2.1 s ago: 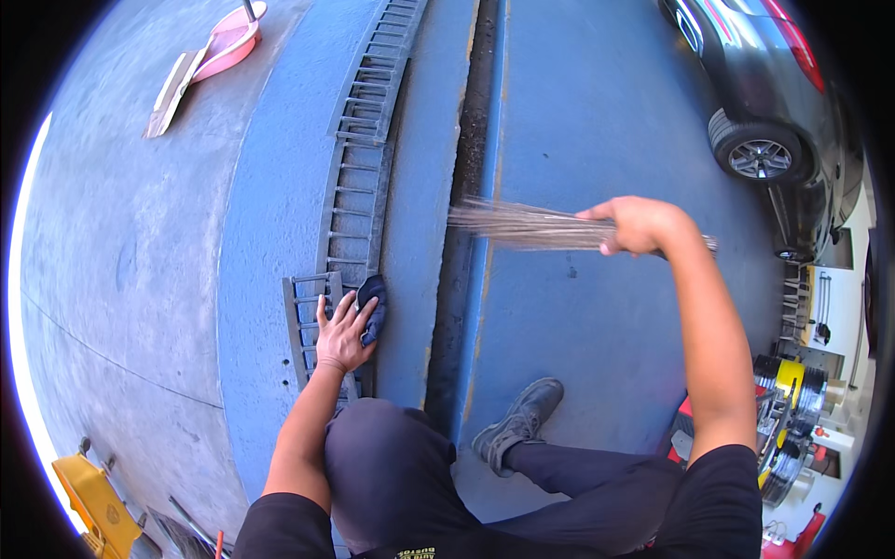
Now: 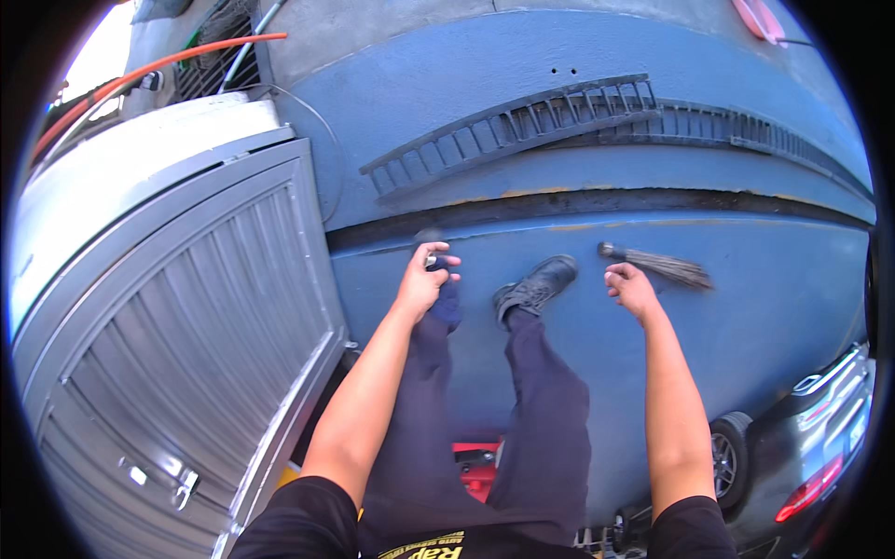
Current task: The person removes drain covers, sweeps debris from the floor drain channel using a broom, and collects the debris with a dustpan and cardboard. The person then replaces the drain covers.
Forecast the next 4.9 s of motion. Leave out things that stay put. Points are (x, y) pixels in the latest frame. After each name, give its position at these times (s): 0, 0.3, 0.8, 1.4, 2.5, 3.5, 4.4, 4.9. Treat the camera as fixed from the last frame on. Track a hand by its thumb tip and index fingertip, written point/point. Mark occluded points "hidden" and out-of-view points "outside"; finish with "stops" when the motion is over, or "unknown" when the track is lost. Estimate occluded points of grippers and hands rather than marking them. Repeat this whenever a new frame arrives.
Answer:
metal drain grate: (510, 129) (510, 129) (515, 113) (481, 211) (434, 217) (400, 235) stops
dirty blue and grey rag: (442, 286) (436, 216) (463, 177) (420, 256) (392, 271) (391, 301) (436, 478) (403, 451)
left hand: (447, 271)/(450, 247) (439, 188)/(437, 186) (452, 153)/(450, 155) (413, 232)/(412, 229) (379, 252)/(367, 245) (382, 282)/(381, 273) (424, 466)/(428, 465) (388, 446)/(388, 440)
right hand: (605, 271)/(605, 269) (600, 172)/(600, 174) (564, 101)/(584, 100) (538, 216)/(539, 215) (475, 221)/(482, 212) (419, 253)/(429, 227) (580, 307)/(575, 285) (442, 411)/(445, 392)

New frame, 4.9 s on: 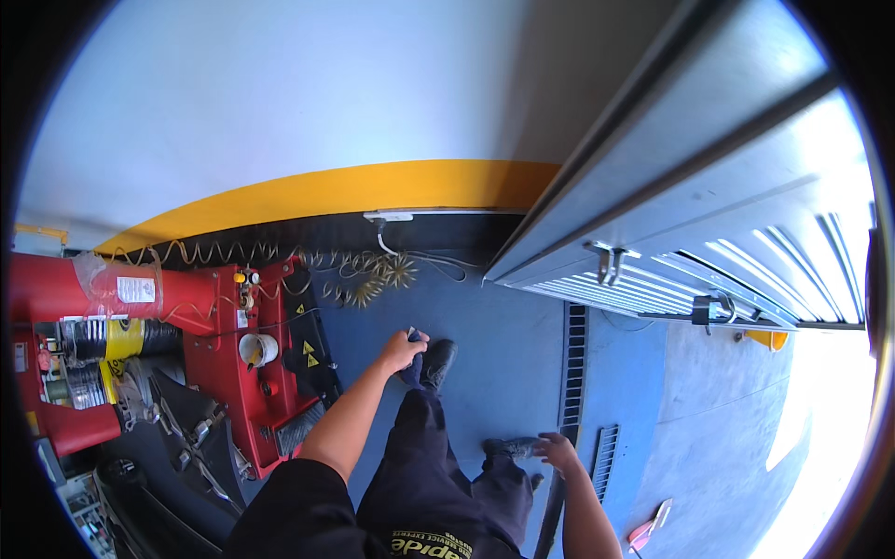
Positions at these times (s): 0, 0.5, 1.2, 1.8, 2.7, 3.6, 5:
stick hand broom: (536, 482) (536, 482) (536, 482) (536, 482) (536, 482) (536, 482) (512, 467)
dirty blue and grey rag: (413, 363) (364, 412) (375, 397) (360, 409) (419, 446) (539, 511) hidden
left hand: (423, 347)/(424, 344) (373, 398)/(374, 398) (389, 378)/(390, 383) (376, 393)/(375, 398) (442, 449)/(437, 447) (549, 515)/(544, 510) (509, 472)/(503, 463)
right hand: (540, 443)/(538, 436) (489, 428)/(490, 422) (463, 416)/(463, 412) (458, 433)/(458, 429) outside outside outside

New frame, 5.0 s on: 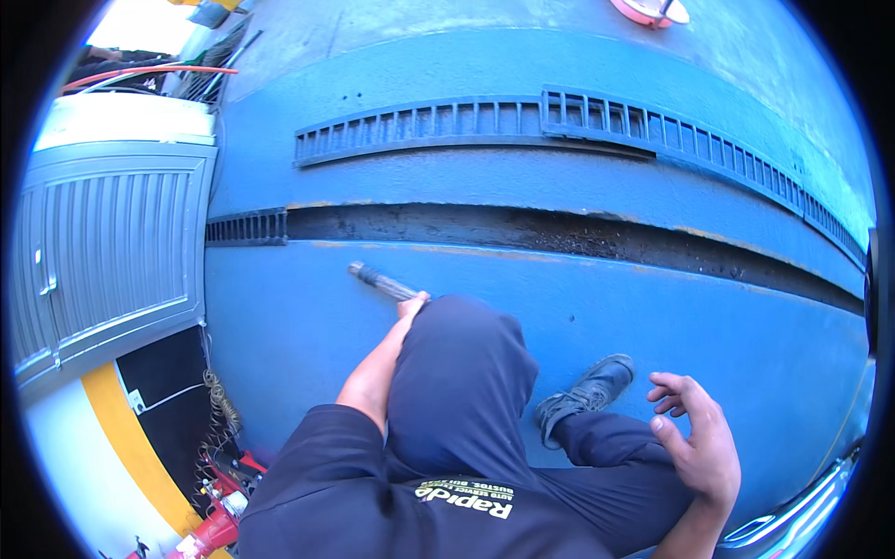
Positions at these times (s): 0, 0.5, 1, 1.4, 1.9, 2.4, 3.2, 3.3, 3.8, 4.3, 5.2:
stick hand broom: (408, 295) (558, 151) (595, 152) (646, 265) (609, 234) (469, 204) (716, 221) (685, 194) (631, 225) (694, 234) (716, 234)
dirty blue and grey rag: hidden (520, 243) (519, 227) (540, 253) (481, 234) (414, 310) (519, 410) (518, 412) (513, 429) (517, 422) (535, 239)
left hand: (432, 294)/(426, 300) (548, 188)/(534, 156) (577, 194)/(568, 165) (634, 293)/(644, 279) (570, 247)/(576, 216) (443, 257)/(407, 165) (565, 405)/(581, 387) (560, 404)/(578, 387) (561, 419)/(578, 403) (558, 420)/(576, 405) (533, 188)/(537, 179)
right hand: (661, 421)/(661, 382) (666, 321)/(664, 292) (591, 202)/(584, 200) (626, 207)/(609, 224) (593, 333)/(611, 212) (461, 218)/(461, 195) (737, 214)/(736, 196) (717, 188)/(708, 168) (654, 230)/(656, 217) (728, 254)/(724, 222) (737, 244)/(737, 223)

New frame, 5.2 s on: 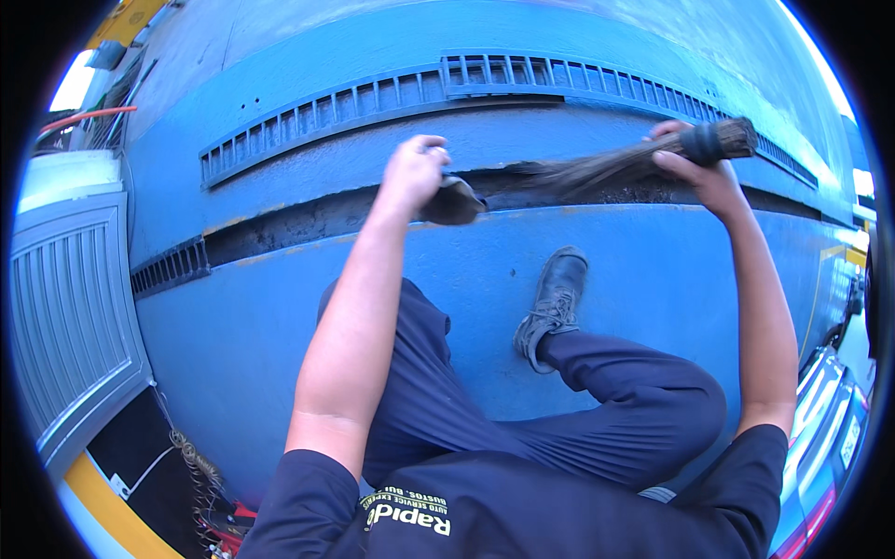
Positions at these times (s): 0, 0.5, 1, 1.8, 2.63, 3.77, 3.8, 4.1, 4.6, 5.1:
stick hand broom: (636, 159) (637, 180) (531, 165) (578, 136) (679, 165) (529, 174) (518, 178) (659, 189) (579, 158) (684, 187)
dirty blue and grey rag: (452, 201) (433, 175) (438, 137) (435, 131) (431, 139) (451, 138) (451, 138) (444, 133) (454, 129) (495, 139)
left hand: (440, 151)/(442, 142) (415, 121)/(414, 135) (451, 114)/(412, 107) (430, 116)/(414, 109) (418, 118)/(421, 104) (438, 119)/(443, 104) (440, 118)/(445, 103) (427, 115)/(430, 101) (437, 113)/(441, 98) (478, 132)/(482, 118)
right hand: (661, 160)/(657, 140) (661, 174)/(661, 161) (540, 168)/(534, 148) (609, 124)/(600, 108) (700, 153)/(697, 141) (557, 165)/(551, 150) (525, 176)/(521, 160) (687, 184)/(689, 177) (609, 149)/(600, 131) (713, 188)/(715, 177)

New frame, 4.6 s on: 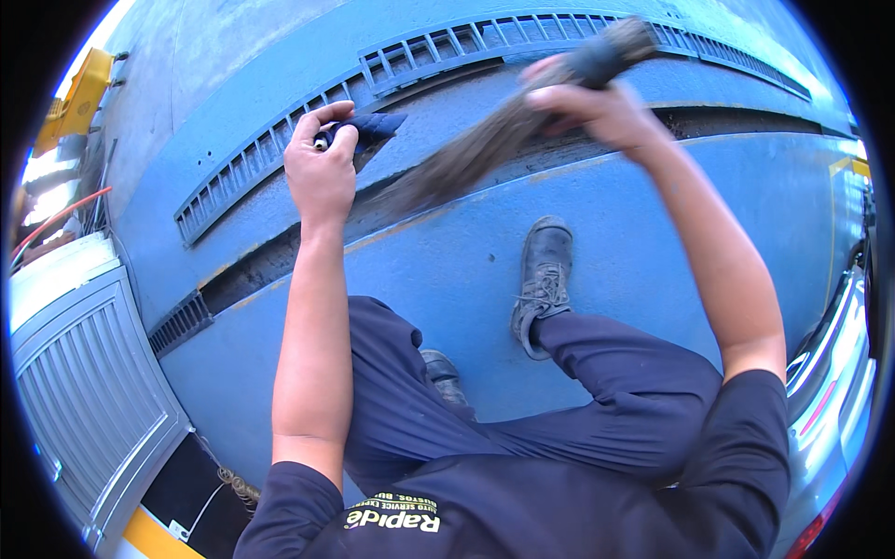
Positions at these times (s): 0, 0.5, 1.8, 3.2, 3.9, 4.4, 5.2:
stick hand broom: (515, 123) (665, 122) (727, 132) (746, 126) (700, 121) (760, 93) (673, 131)
dirty blue and grey rag: (371, 136) (408, 134) (346, 139) (645, 57) (633, 78) (619, 80) (546, 35)
left hand: (346, 126)/(349, 109) (388, 133)/(390, 117) (300, 119)/(305, 107) (630, 9)/(634, 11) (615, 36)/(617, 35) (609, 38)/(608, 37) outside
right hand: (543, 104)/(534, 85) (698, 117)/(697, 104) (743, 127)/(750, 120) (763, 118)/(763, 118) (712, 111)/(717, 108) (793, 86)/(785, 85) (687, 126)/(686, 128)

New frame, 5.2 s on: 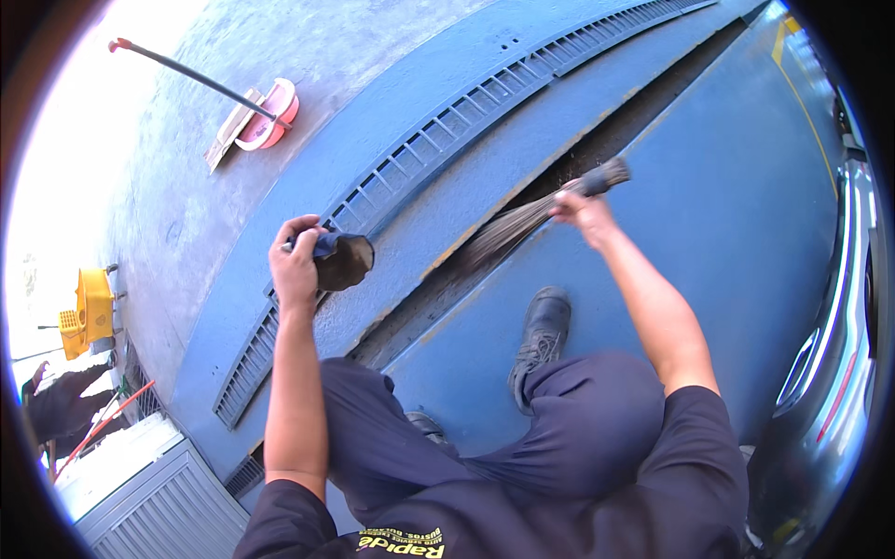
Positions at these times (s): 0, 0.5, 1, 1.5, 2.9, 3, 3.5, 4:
stick hand broom: (545, 210) (642, 124) (509, 200) (627, 102) (618, 144) (654, 123) (548, 192) (674, 118)
dirty blue and grey rag: (341, 260) (435, 196) (477, 157) (493, 172) (446, 451) (416, 451) (574, 355) (526, 361)
left hand: (311, 230)/(318, 220) (411, 156)/(418, 149) (451, 119)/(459, 112) (471, 134)/(476, 129) (519, 487)/(564, 493) (499, 502)/(542, 510) (588, 350)/(615, 371) (533, 354)/(582, 379)
right hand: (558, 194)/(561, 192) (655, 95)/(661, 107) (508, 166)/(519, 166) (627, 68)/(642, 83) (634, 131)/(638, 120) (661, 113)/(666, 105) (581, 162)/(574, 157) (687, 108)/(690, 101)

